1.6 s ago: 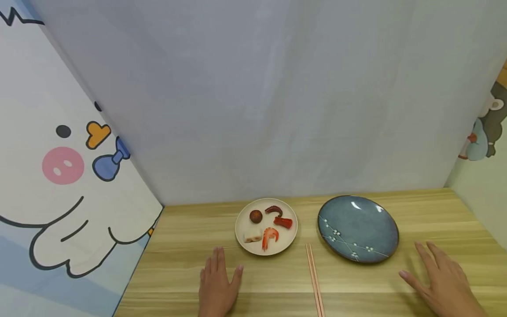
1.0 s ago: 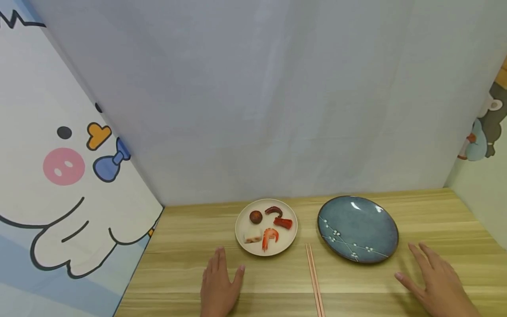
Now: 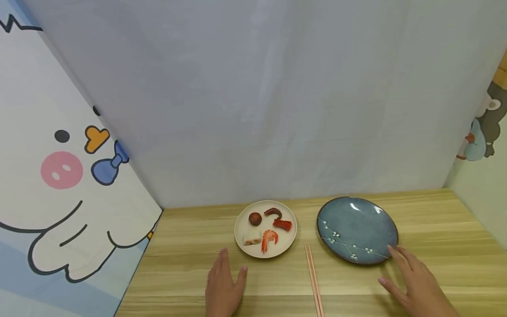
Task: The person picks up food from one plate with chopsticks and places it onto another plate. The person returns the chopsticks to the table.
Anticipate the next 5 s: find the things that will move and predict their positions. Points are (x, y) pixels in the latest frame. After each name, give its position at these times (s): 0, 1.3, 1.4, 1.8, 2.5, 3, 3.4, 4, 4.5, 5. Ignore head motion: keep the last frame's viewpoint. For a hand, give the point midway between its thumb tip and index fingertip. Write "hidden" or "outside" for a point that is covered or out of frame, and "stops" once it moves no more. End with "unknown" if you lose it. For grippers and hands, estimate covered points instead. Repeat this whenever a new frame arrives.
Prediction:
left hand: (234, 251) (238, 249) (238, 249) (238, 248) (240, 246) (240, 245) stops
right hand: (369, 256) (342, 264) (341, 264) (336, 264) (327, 262) (322, 263) (320, 262) (316, 261) (314, 263) (311, 262)

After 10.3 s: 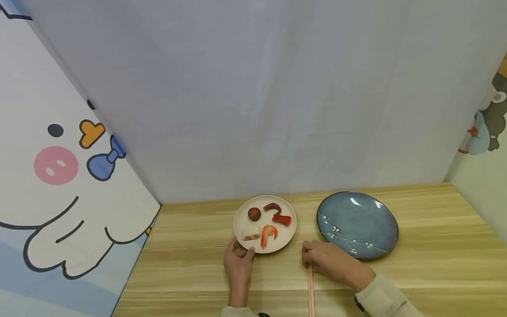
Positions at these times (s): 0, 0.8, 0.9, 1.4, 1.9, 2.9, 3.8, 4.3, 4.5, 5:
pair of pink chopsticks: (311, 285) (312, 287) (313, 287) (313, 287) (314, 287) (306, 288) (302, 287) (295, 283) (293, 279) (288, 270)
right hand: (304, 263) (306, 263) (306, 263) (308, 263) (308, 264) (306, 266) (307, 262) (306, 258) (308, 253) (307, 249)

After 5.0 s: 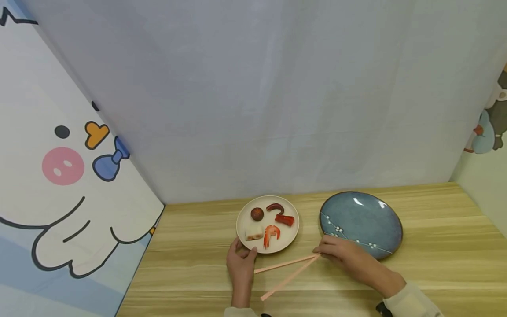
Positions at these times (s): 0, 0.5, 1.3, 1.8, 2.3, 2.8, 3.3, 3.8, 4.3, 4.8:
pair of pink chopsticks: (292, 269) (293, 255) (298, 240) (305, 236) (312, 236) (323, 239) (337, 253) (346, 259) stops
right hand: (310, 249) (308, 250) (305, 253) (303, 256) (303, 256) (303, 258) (302, 262) (304, 259) (305, 254) (304, 253)

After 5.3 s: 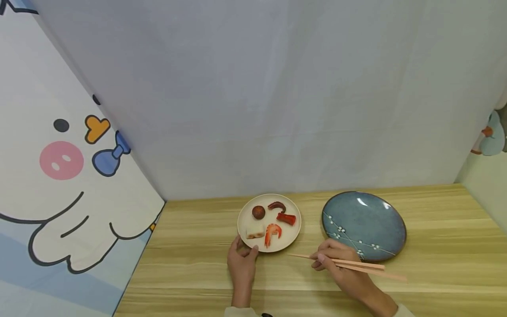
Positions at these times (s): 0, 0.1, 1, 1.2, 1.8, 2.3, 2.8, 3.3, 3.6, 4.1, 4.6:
pair of pink chopsticks: (348, 264) (346, 264) (345, 262) (345, 261) (349, 258) (347, 258) (343, 260) (339, 255) (334, 253) (330, 249) (325, 247)
right hand: (307, 251) (306, 250) (309, 248) (310, 246) (311, 244) (308, 244) (306, 242) (304, 239) (300, 237) (297, 234) (294, 232)

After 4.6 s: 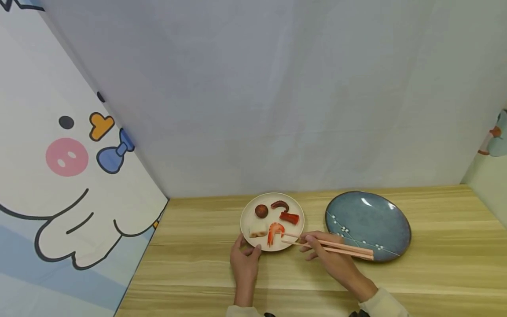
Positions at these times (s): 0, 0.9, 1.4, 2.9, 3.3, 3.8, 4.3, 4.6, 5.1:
pair of pink chopsticks: (329, 247) (325, 239) (322, 234) (315, 226) (312, 223) (307, 218) (304, 216) (301, 214) (299, 215)
right hand: (297, 232) (293, 228) (292, 223) (285, 221) (284, 219) (280, 217) (281, 213) stops

